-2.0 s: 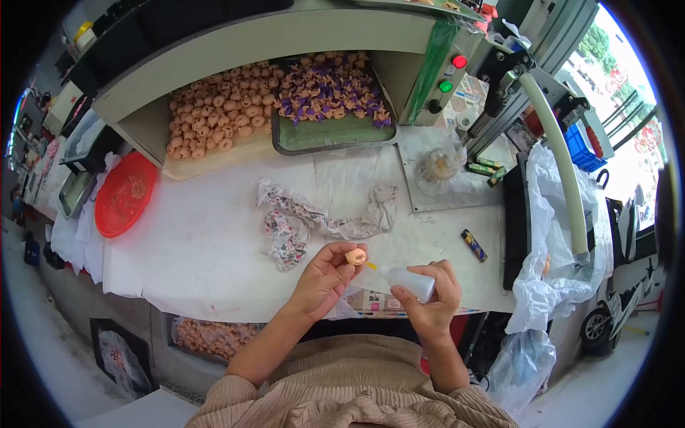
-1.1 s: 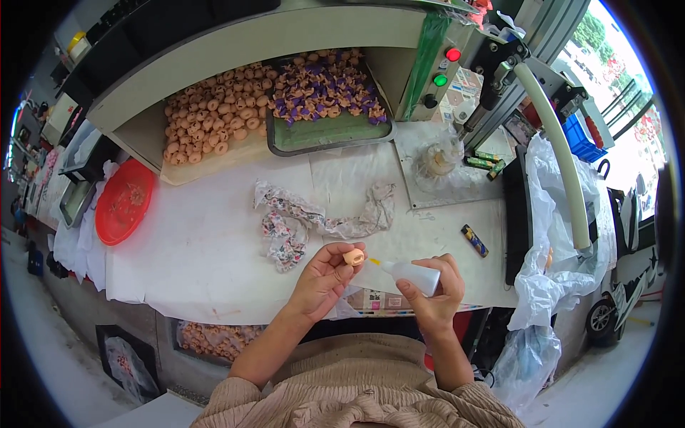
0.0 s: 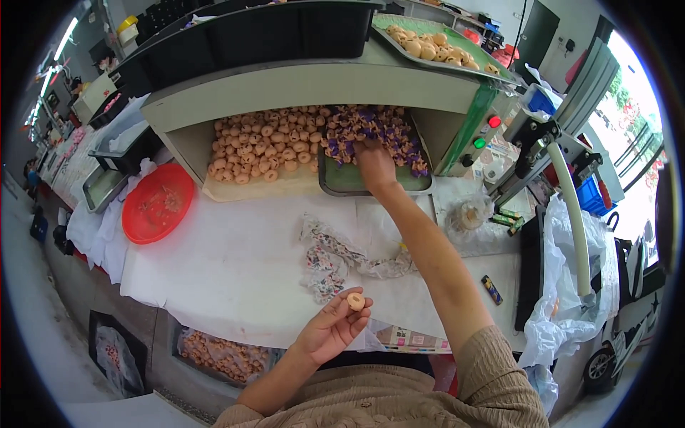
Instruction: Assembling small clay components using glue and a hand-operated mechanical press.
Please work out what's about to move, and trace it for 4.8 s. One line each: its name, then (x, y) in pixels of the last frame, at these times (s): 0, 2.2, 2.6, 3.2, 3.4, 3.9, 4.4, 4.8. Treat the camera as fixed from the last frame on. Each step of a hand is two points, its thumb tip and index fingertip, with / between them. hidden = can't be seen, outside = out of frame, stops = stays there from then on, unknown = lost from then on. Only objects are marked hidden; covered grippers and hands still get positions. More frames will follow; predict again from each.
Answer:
cream press lever handle: (573, 209) (535, 132) (540, 137) (540, 137) (540, 137) (540, 137) (560, 133) (572, 240)
assembled purple and peach doll: hidden (508, 265) (513, 259) (580, 308) (571, 313) hidden hidden hidden
peach doll head: (355, 302) (452, 330) (459, 325) (488, 305) (505, 284) (522, 257) (525, 263) (515, 260)
purple doll body: hidden (453, 323) (460, 317) (488, 298) (505, 277) (523, 252) (527, 259) hidden
left hand: (340, 303)/(358, 291) (450, 332)/(452, 321) (455, 327)/(458, 317) (487, 306)/(488, 298) (506, 286)/(505, 280) (522, 260)/(521, 250) (524, 265)/(525, 256) (506, 264)/(509, 250)
right hand: (360, 158)/(357, 148) (581, 206)/(580, 194) (506, 263)/(511, 255) (577, 310)/(580, 311) (569, 314)/(572, 318) (576, 301)/(579, 292) (600, 205)/(605, 185) (597, 294)/(589, 282)

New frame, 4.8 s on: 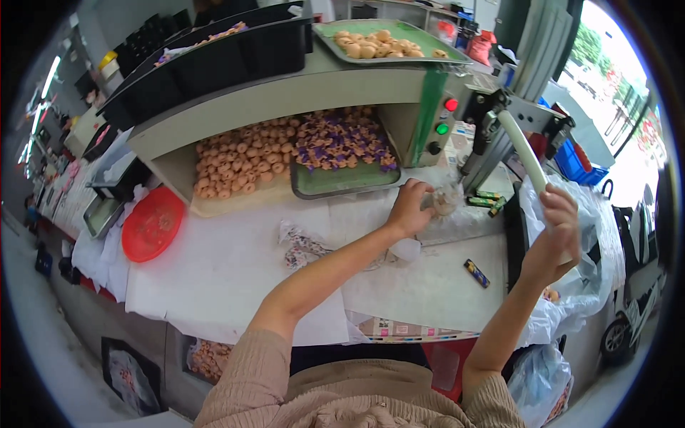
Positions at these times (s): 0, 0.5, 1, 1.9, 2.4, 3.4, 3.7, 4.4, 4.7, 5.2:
white glue bottle with yellow nozzle: (406, 249) (406, 249) (406, 249) (406, 249) (395, 244) (420, 295) (418, 297) (415, 297) (419, 305) (416, 306)
handful of peach doll heads: hidden hidden hidden hidden (339, 252) (335, 282) (332, 283) (336, 282) (338, 281) (342, 281)
left hand: (427, 210)/(426, 190) (241, 152)/(230, 141) (234, 143)/(228, 130) (231, 125)/(230, 128) (342, 230)/(350, 228) (337, 265)/(344, 257) (336, 267)/(342, 259) (342, 270)/(345, 261) (344, 274)/(345, 263) (351, 281)/(346, 263)
right hand: (573, 227)/(552, 207) (449, 276)/(450, 261) (413, 282)/(412, 270) (426, 284)/(422, 278) (410, 243)/(414, 228) (375, 288)/(392, 275) (368, 289)/(387, 275) (374, 285)/(390, 272) (379, 290)/(394, 278) (380, 289)/(395, 278)

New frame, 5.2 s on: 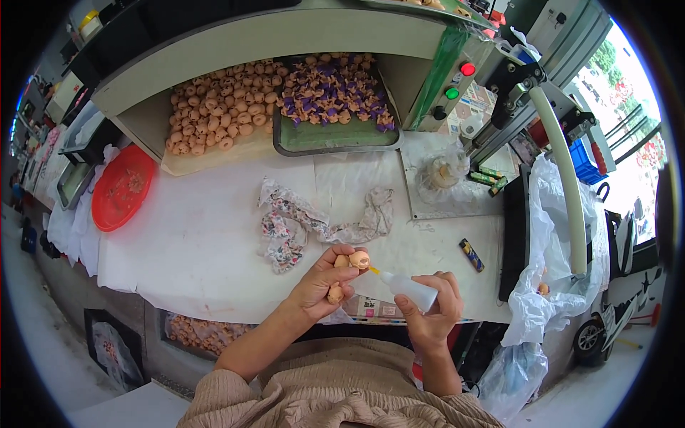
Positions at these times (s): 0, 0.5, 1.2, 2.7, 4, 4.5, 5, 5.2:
white glue bottle with yellow nozzle: (412, 291) (416, 291) (412, 292) (399, 223) stops
handful of peach doll heads: (342, 274) (347, 272) (331, 275) (281, 276) (291, 266) (314, 280) (318, 283) (326, 280)
purple doll body: hidden hidden hidden hidden (326, 260) (350, 275) (359, 272) (368, 271)
left hand: (354, 275)/(350, 250) (357, 274)/(353, 250) (343, 276)/(338, 256) (279, 256)/(298, 244) (301, 269)/(309, 250) (330, 279)/(330, 267) (332, 281)/(333, 266) (346, 280)/(343, 264)
right hand: (396, 294)/(417, 281) (404, 291)/(423, 280) (386, 295)/(406, 283) (375, 221)/(385, 210) (324, 270)/(323, 249) (348, 284)/(347, 264) (356, 281)/(355, 263) (365, 277)/(365, 262)

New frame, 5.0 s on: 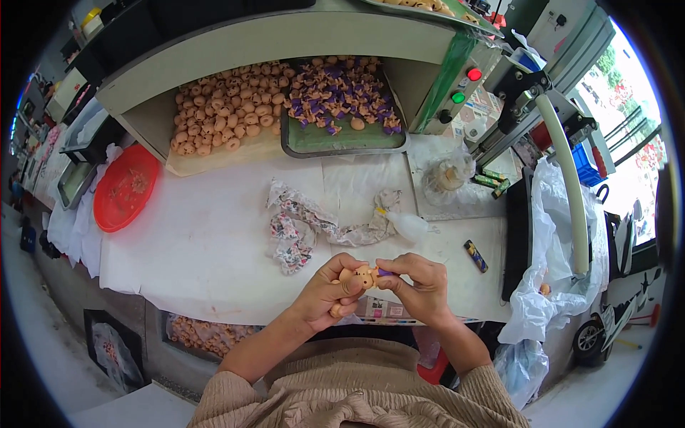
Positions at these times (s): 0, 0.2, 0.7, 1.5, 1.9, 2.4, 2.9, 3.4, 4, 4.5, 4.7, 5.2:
white glue bottle with yellow nozzle: (409, 226) (409, 226) (409, 226) (409, 226) (409, 226) (409, 226) (409, 226) (409, 226) (409, 226) (409, 226) (409, 226) (420, 236)
cream press lever handle: (569, 174) (569, 174) (569, 174) (569, 174) (569, 174) (569, 174) (569, 174) (566, 46) (611, 193) (569, 183) stops
peach doll head: hidden hidden hidden (518, 199) (501, 192) (591, 291) hidden hidden hidden hidden hidden hidden
purple doll body: hidden hidden hidden (527, 203) (511, 199) (594, 297) hidden hidden hidden hidden hidden hidden
handful of peach doll heads: (344, 284) (352, 280) (371, 282) (384, 293) (414, 267) (489, 191) hidden hidden hidden (444, 244) (414, 269) (372, 289)
purple doll body: (383, 273) (392, 271) (408, 281) (395, 259) (434, 230) (505, 182) (505, 192) (506, 201) hidden hidden hidden hidden
left hand: (358, 281)/(358, 267) (371, 280)/(368, 265) (393, 291)/(392, 275) (396, 279)/(399, 262) (435, 249)/(438, 233) (511, 199)/(505, 193) (505, 204)/(507, 192) (505, 209)/(499, 202) (499, 209)/(495, 194) (468, 218)/(468, 210) (424, 232)/(440, 232) (375, 266)/(387, 252)
right hand: (380, 281)/(380, 264) (390, 277)/(390, 263) (411, 286)/(410, 271) (602, 149)/(600, 140) (504, 200)/(511, 190) (586, 297)/(591, 291) (596, 260)/(600, 250) (618, 112)/(621, 97) unknown

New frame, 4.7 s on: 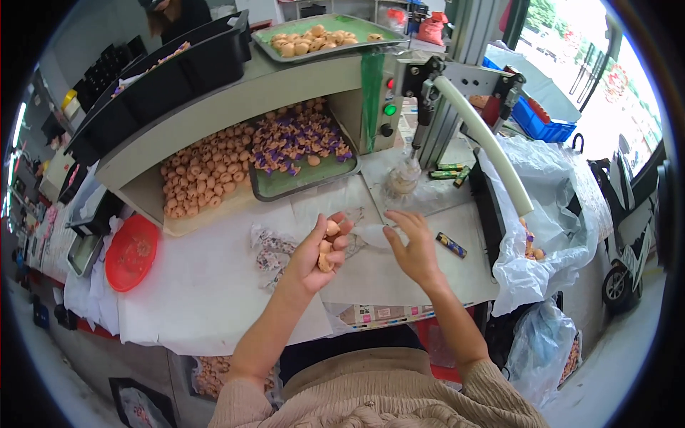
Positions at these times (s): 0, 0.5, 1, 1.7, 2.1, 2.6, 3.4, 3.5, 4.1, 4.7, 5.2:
white glue bottle with yellow nozzle: (377, 235) (387, 242) (399, 272) (393, 276) (399, 282) (399, 286) (401, 287) (400, 287) (397, 265) (367, 246) (367, 246)
handful of peach doll heads: (326, 248) (305, 274) (320, 272) (321, 272) (323, 273) (323, 272) (322, 271) (322, 271) (321, 270) (292, 272) (274, 274)
left hand: (323, 217)/(341, 215) (300, 254)/(311, 244) (317, 256)/(327, 245) (319, 258)/(328, 246) (325, 263)/(327, 248) (328, 266)/(327, 249) unknown
right hand: (389, 230)/(390, 212) (357, 247)/(365, 227) (357, 266)/(373, 249) (353, 266)/(367, 251) (361, 268)/(373, 255) (357, 271)/(373, 258) (365, 267)/(377, 254) (364, 268)/(376, 255) (368, 253)/(381, 242) (333, 191)/(332, 181) (315, 151)/(311, 147)

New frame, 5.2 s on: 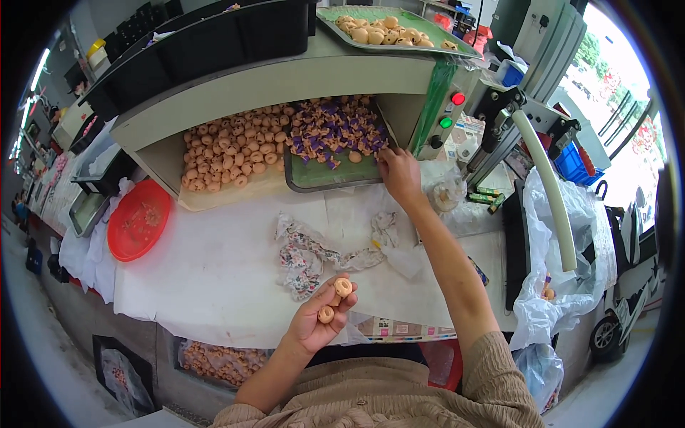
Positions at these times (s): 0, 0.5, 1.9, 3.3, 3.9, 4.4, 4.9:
cream press lever handle: (549, 182) (549, 182) (585, 163) (505, 69) (505, 69) (505, 69) (531, 52)
handful of peach doll heads: (333, 301) (348, 294) (359, 308) (425, 294) (471, 214) hidden hidden
purple doll body: hidden hidden hidden (513, 239) (575, 286) hidden hidden
purple doll body: (380, 156) (383, 281) (385, 284) (439, 265) (485, 205) (489, 209) (485, 212)
left hand: (329, 288)/(344, 275) (351, 285)/(361, 270) (369, 290)/(374, 290) (436, 279)/(439, 268) (487, 218)/(484, 212) (490, 215)/(485, 209) (484, 220)/(481, 208)
right hand: (388, 162)/(385, 157) (383, 286)/(385, 270) (558, 183)/(557, 168) (513, 246)/(511, 240) (574, 289)/(577, 284) (584, 251)/(585, 241) (586, 105)/(583, 88)

